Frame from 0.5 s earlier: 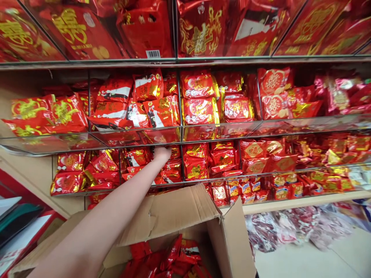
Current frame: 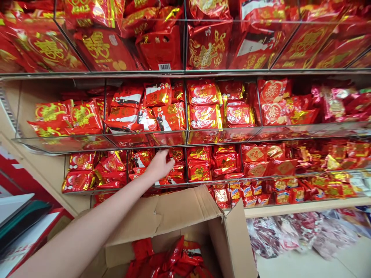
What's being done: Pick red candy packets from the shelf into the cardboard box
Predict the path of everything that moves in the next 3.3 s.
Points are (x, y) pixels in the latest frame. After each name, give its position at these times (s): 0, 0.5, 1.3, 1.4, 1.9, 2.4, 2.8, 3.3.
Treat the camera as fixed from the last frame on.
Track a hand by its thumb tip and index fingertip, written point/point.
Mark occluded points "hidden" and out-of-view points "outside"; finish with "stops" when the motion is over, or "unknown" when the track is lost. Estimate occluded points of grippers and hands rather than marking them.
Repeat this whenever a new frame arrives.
red candy packet with black and white print: (192, 252) (192, 252) (181, 261) (180, 259) (179, 248) outside (178, 276) outside
left hand: (176, 157)/(172, 150) outside/(148, 268) outside outside outside outside/(152, 260) outside/(155, 267) outside

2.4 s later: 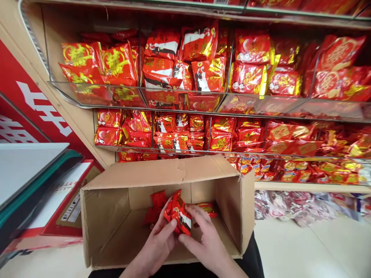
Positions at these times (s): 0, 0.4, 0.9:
red candy packet with black and white print: (181, 217) (191, 213) (201, 224)
red candy packet with black and white print: (172, 210) (172, 223) (174, 225)
left hand: (174, 218)/(175, 200) (166, 212)/(179, 204) (175, 231)/(179, 227)
right hand: (183, 236)/(185, 209) (195, 220)/(196, 208) (208, 222)/(195, 220)

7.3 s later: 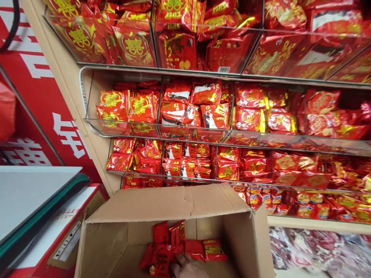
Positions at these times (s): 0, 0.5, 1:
right hand: (176, 274)/(172, 267) (203, 243)/(196, 248) (214, 254)/(201, 241)

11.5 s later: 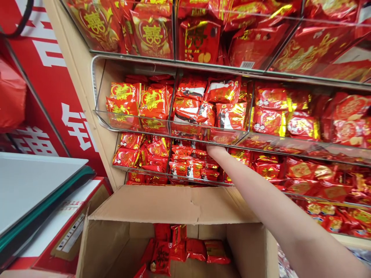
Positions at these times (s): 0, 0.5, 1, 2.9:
red candy packet: hidden (164, 212) (188, 143) hidden

